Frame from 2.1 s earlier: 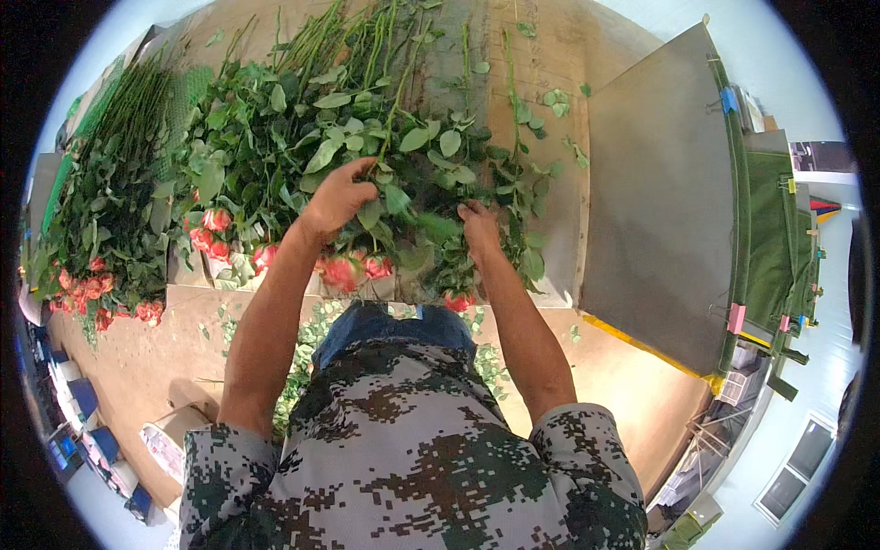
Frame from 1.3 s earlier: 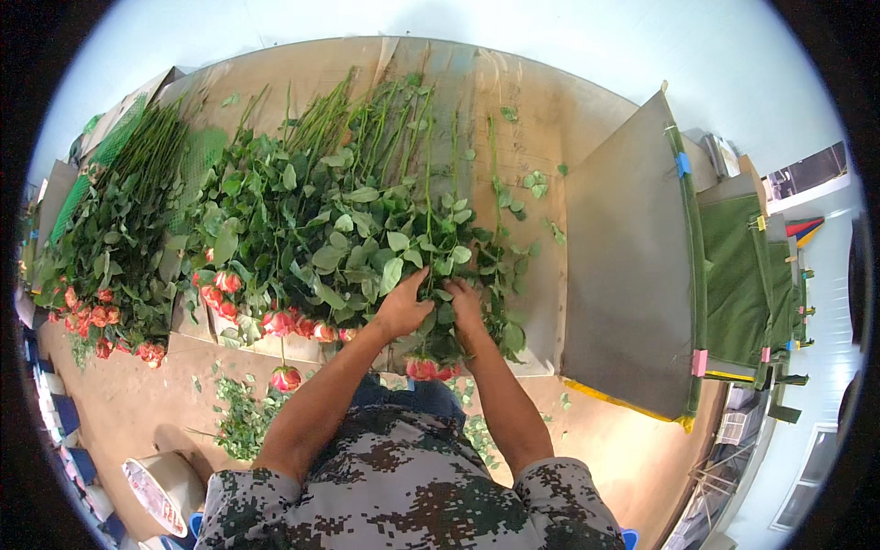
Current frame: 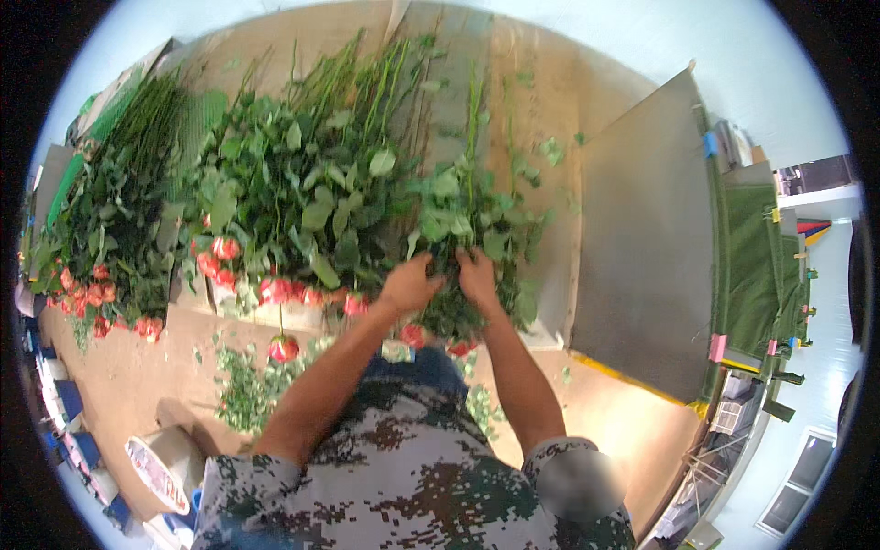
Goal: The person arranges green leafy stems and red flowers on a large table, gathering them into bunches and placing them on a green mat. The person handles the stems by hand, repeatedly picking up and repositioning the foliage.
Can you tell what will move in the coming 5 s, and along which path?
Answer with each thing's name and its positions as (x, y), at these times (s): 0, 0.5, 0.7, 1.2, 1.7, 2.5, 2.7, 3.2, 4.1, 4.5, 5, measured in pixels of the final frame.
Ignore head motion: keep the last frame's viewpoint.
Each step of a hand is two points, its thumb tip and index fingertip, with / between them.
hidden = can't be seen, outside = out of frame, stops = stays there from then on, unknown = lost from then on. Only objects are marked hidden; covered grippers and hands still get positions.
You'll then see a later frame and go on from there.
small bunch of red roses: (451, 234) (458, 226) (459, 227) (493, 216) (755, 300) hidden hidden hidden hidden hidden hidden
leafy red rose stem: hidden hidden hidden hidden hidden hidden (388, 198) (406, 199) (435, 199) (421, 161) (494, 205)
left hand: (439, 279)/(428, 258) (442, 293)/(435, 266) (445, 291)/(437, 265) (428, 272)/(433, 258) (402, 279)/(408, 272) (344, 234)/(346, 197) (337, 237)/(348, 190) (344, 238)/(342, 194) (343, 297)/(353, 288) outside (297, 541)/(238, 377)
right hand: (458, 247)/(470, 246) (468, 247)/(465, 256) (459, 254)/(466, 255) (483, 272)/(493, 259) (751, 336)/(753, 324) (625, 369)/(620, 363) (392, 216)/(400, 211) (408, 205)/(420, 202) (428, 209)/(428, 209) (417, 177)/(424, 174) (510, 200)/(501, 205)

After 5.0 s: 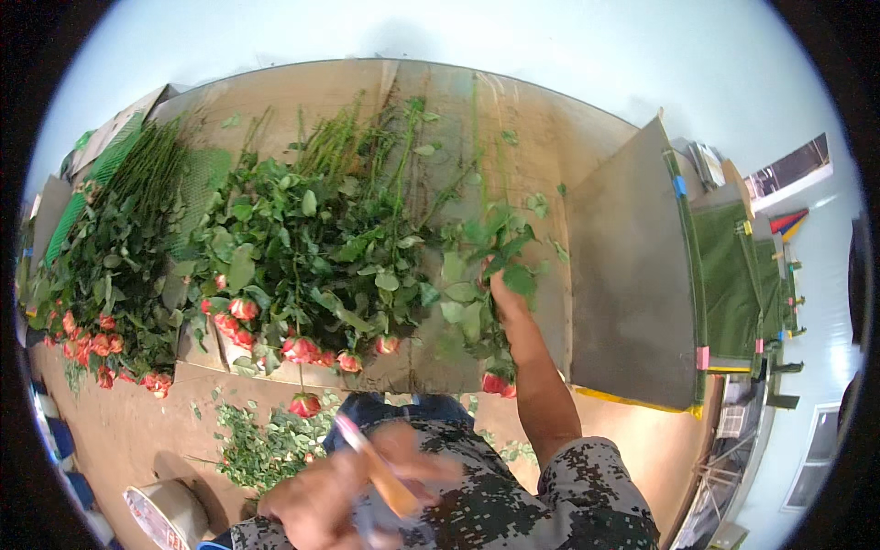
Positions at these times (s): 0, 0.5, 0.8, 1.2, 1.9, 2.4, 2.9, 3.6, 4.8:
leafy red rose stem: (488, 261) (470, 278) (473, 277) (484, 278) (715, 276) hidden hidden hidden hidden
lit cigarette: (377, 467) (335, 346) (352, 339) (350, 323) (447, 313) (428, 375) hidden hidden hidden
leafy red rose stem: hidden hidden hidden hidden hidden (409, 265) (389, 254) (329, 255) (544, 267)
left hand: outside/(341, 430) (355, 413)/(301, 323) (372, 405)/(320, 319) (359, 390)/(320, 314) (445, 361)/(424, 301) (423, 424)/(428, 368) outside (383, 331)/(373, 304) (318, 283)/(312, 269)
right hand: (502, 255)/(495, 260) (470, 285)/(469, 288) (469, 284)/(466, 288) (485, 286)/(476, 281) (719, 299)/(726, 287) (582, 429)/(577, 427) (401, 259)/(419, 251) (366, 267)/(376, 277) (538, 301)/(544, 299)

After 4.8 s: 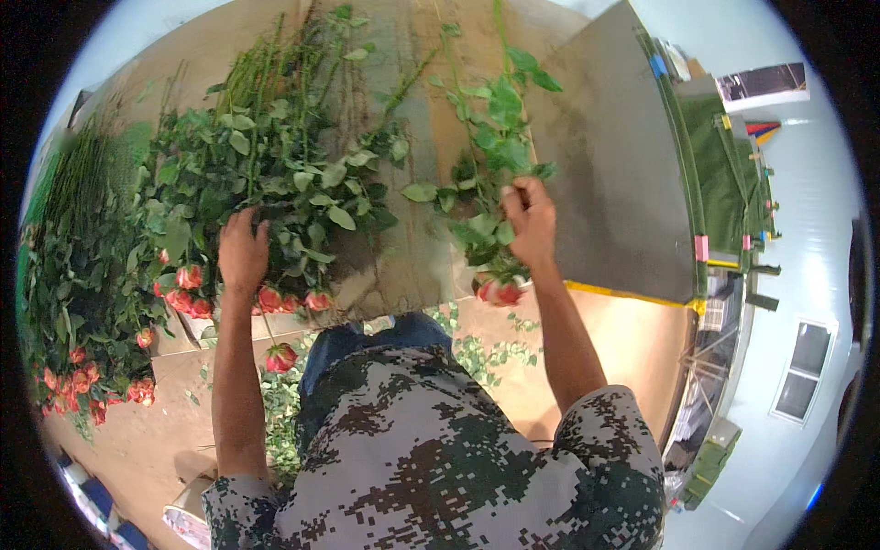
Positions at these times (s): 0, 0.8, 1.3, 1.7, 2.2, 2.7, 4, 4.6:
leafy red rose stem: (512, 151) (499, 177) (497, 175) (497, 175) (497, 175) (497, 175) hidden hidden
long red rose stem: (252, 220) (244, 207) (226, 200) (367, 138) (540, 170) (534, 155) stops
leafy red rose stems: hidden hidden hidden hidden (361, 175) (362, 187) (427, 181) (509, 163)
small bunch of red roses: hidden hidden hidden hidden hidden (275, 209) (236, 220) (270, 214)
left hand: (261, 224)/(252, 210) (244, 226)/(236, 214) (224, 217)/(228, 201) (370, 131)/(365, 115) (332, 210)/(328, 199) (315, 224)/(297, 207) (239, 251)/(226, 230) (263, 244)/(260, 223)
right hand: (508, 192)/(514, 189) (499, 217)/(504, 215) (469, 204)/(469, 196) (375, 173)/(364, 164) (533, 193)/(538, 216) (388, 207)/(383, 205) (425, 192)/(435, 194) (517, 168)/(519, 180)

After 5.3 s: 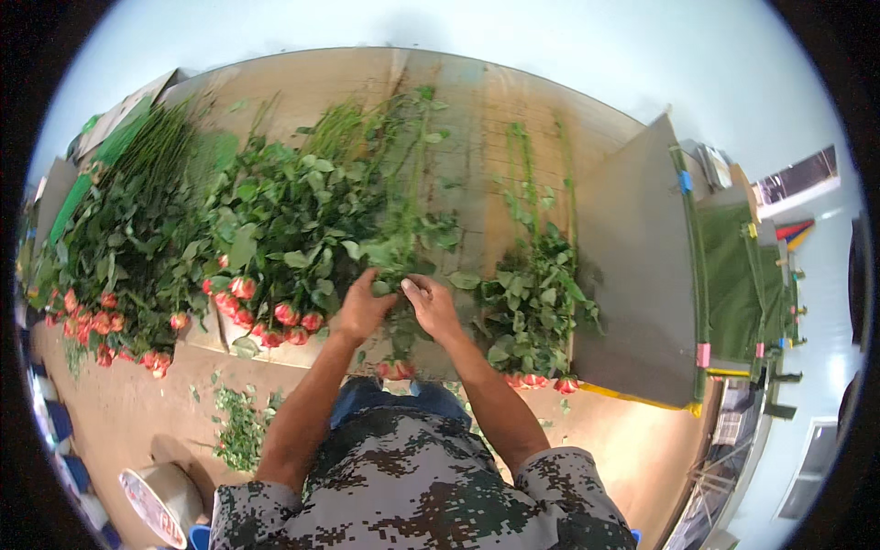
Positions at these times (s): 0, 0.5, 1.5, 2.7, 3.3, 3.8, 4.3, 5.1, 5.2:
small bunch of red roses: (403, 261) (411, 269) (178, 235) hidden hidden hidden hidden hidden hidden
leafy red rose stem: hidden hidden (329, 240) (395, 248) (443, 273) (439, 281) (447, 282) (438, 271) (400, 255)
small bunch of red roses: hidden hidden hidden (242, 222) (267, 232) (274, 251) (280, 246) (221, 233) (215, 240)
left hand: (392, 295)/(381, 269) (400, 310)/(386, 288) (171, 269)/(162, 242) (241, 268)/(237, 251) (254, 288)/(242, 247) (258, 301)/(242, 259) (270, 306)/(257, 261) (208, 293)/(204, 252) (209, 295)/(207, 257)
right hand: (409, 285)/(411, 278) (427, 290)/(430, 295) (352, 241)/(359, 243) (407, 254)/(414, 267) (445, 294)/(452, 298) (440, 292)/(451, 299) (445, 298)/(456, 304) (459, 291)/(466, 297) (423, 270)/(437, 285)

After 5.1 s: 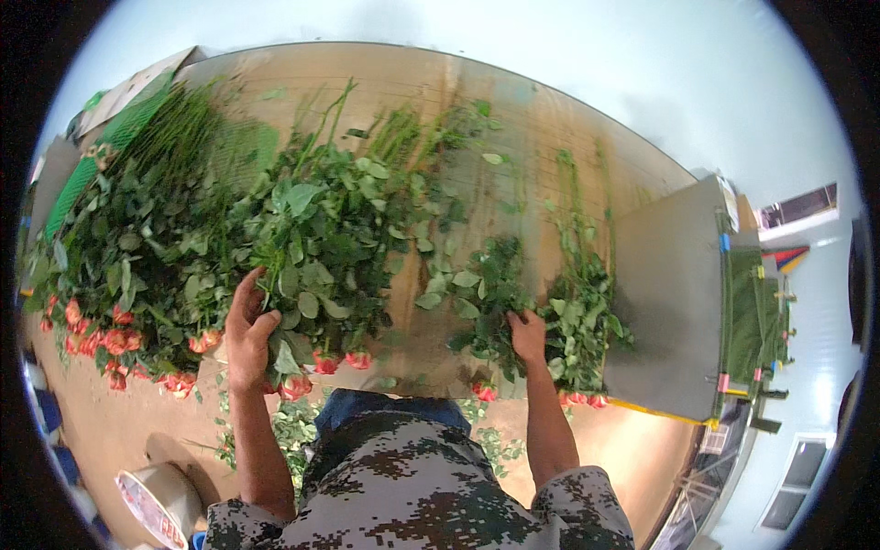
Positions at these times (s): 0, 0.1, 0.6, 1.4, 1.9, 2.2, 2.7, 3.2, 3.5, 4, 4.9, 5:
leafy red rose stem: (502, 296) (487, 287) (566, 309) hidden hidden hidden hidden hidden hidden hidden hidden hidden
small bunch of red roses: (289, 247) (280, 255) (243, 242) (300, 229) (315, 227) hidden hidden hidden hidden hidden hidden hidden
leafy red rose stem: hidden hidden hidden (455, 265) (485, 289) (487, 274) (284, 172) hidden hidden hidden hidden hidden
leafy red rose stem: hidden hidden hidden hidden hidden hidden hidden (352, 239) (451, 247) (480, 296) (476, 287) (469, 284)
left hand: (272, 318)/(263, 268) (273, 320)/(264, 272) (232, 295)/(221, 257) (301, 279)/(291, 239) (312, 275)/(303, 236) (307, 277)/(306, 250) (301, 315)/(289, 291) (327, 289)/(325, 275) (366, 305)/(364, 286) (462, 343)/(449, 339) stops
right hand: (511, 313)/(515, 318) (492, 296)/(502, 311) (265, 256)/(269, 257) (451, 271)/(457, 273) (486, 308)/(483, 305) (481, 285)/(473, 286) (292, 177)/(289, 173) (351, 247)/(348, 258) (439, 271)/(434, 265) (486, 306)/(485, 301) (472, 299)/(469, 305) (473, 298)/(470, 304)

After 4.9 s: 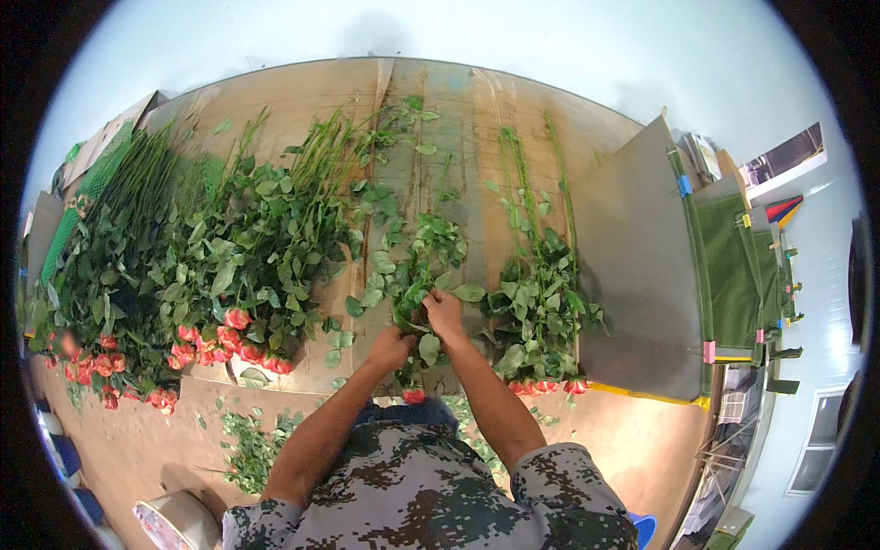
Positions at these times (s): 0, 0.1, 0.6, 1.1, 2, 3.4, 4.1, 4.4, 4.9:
leafy red rose stem: (426, 282) (416, 279) (187, 252) hidden hidden hidden hidden hidden hidden
small bunch of red roses: hidden hidden (315, 253) (328, 254) (379, 268) (403, 261) (430, 281) (430, 281) (431, 299)
left hand: (414, 338)/(408, 337) (410, 339)/(404, 336) (193, 294)/(185, 284) (303, 297)/(282, 266) (256, 277)/(240, 252) (266, 292)/(259, 274) (412, 342)/(405, 327) (406, 336)/(399, 321) (402, 333)/(402, 316)
right hand: (425, 295)/(424, 301) (423, 293)/(423, 300) (334, 267)/(331, 266) (333, 259)/(337, 262) (384, 268)/(383, 272) (420, 232)/(411, 232) (431, 273)/(438, 270) (431, 274)/(428, 277) (462, 302)/(464, 299)

